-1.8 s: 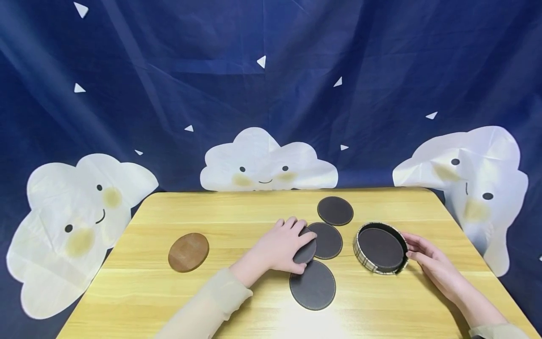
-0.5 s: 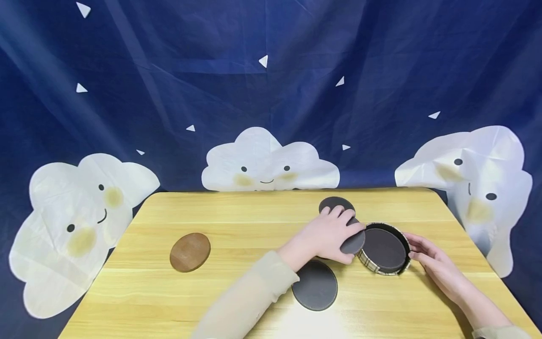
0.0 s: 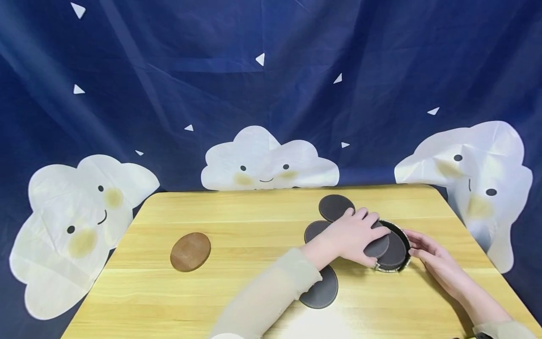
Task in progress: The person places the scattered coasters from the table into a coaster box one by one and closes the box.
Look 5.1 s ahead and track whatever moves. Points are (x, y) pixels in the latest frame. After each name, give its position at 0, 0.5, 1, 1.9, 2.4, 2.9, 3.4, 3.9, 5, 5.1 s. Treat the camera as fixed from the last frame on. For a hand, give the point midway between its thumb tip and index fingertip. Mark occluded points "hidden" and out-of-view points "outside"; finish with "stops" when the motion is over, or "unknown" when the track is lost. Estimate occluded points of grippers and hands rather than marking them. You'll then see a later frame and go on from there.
black round coaster: (376, 242) (388, 247) (395, 249) (395, 249) (395, 250) (394, 251) (390, 251) (386, 245) stops
left hand: (382, 248) (395, 254) (401, 256) (401, 256) (402, 256) (402, 254) (395, 253) (377, 260) (336, 290) (334, 291)

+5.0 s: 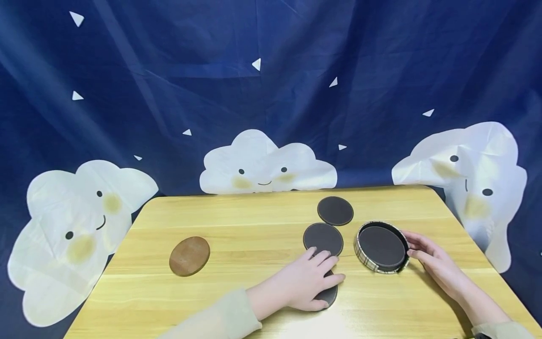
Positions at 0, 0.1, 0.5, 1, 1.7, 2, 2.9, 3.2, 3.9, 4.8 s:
black round coaster: (325, 292) (325, 292) (323, 292) (323, 293) (323, 293) (323, 293) (341, 274) (350, 264) (378, 244) (393, 249)
left hand: (335, 292) (333, 293) (332, 298) (331, 299) (329, 299) (329, 300) (347, 281) (358, 270) (385, 251) (400, 255)

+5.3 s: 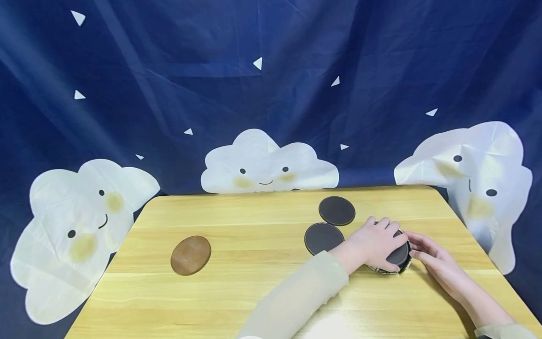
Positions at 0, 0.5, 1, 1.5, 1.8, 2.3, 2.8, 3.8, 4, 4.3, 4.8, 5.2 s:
black round coaster: (395, 251) (395, 251) (393, 251) (385, 246) stops
black round coaster: (324, 238) (324, 238) (324, 238) (324, 238) (324, 238) (324, 238) (336, 243) (334, 245) stops
left hand: (402, 258) (403, 258) (402, 254) (386, 243) (370, 239) (351, 242) (343, 247) stops

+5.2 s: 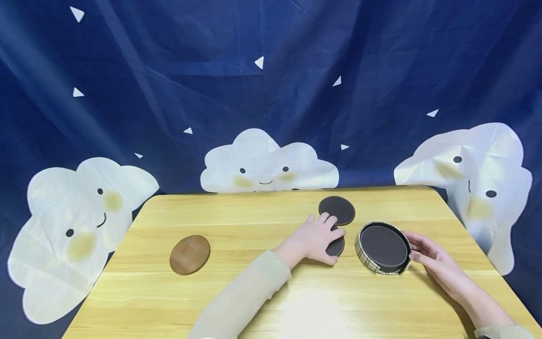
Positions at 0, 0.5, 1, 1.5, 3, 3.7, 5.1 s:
black round coaster: (334, 244) (347, 241) (358, 235) (379, 241) (397, 250) (395, 250) (393, 246)
left hand: (339, 248) (352, 244) (363, 240) (386, 247) (404, 257) (404, 256) (355, 217)

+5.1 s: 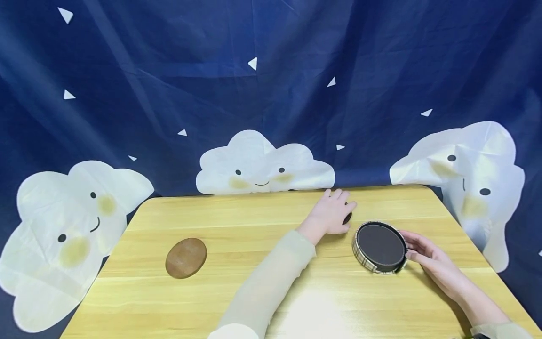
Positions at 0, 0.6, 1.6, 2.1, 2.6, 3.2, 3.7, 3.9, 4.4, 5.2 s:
black round coaster: (345, 216) (343, 212) (344, 215) (343, 217) (353, 217) (370, 225) (382, 237) (385, 242) (391, 247) (391, 249)
left hand: (351, 217) (344, 216) (348, 219) (347, 221) (357, 222) (375, 232) (387, 246) (391, 250) (399, 255) (397, 257)

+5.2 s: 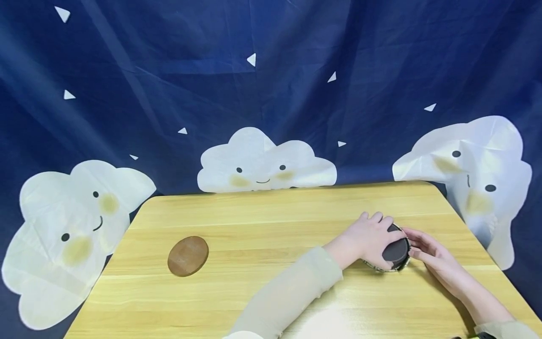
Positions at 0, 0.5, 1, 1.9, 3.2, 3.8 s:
left hand: (400, 255) (400, 256) (399, 255) (384, 237) (274, 216) (228, 228)

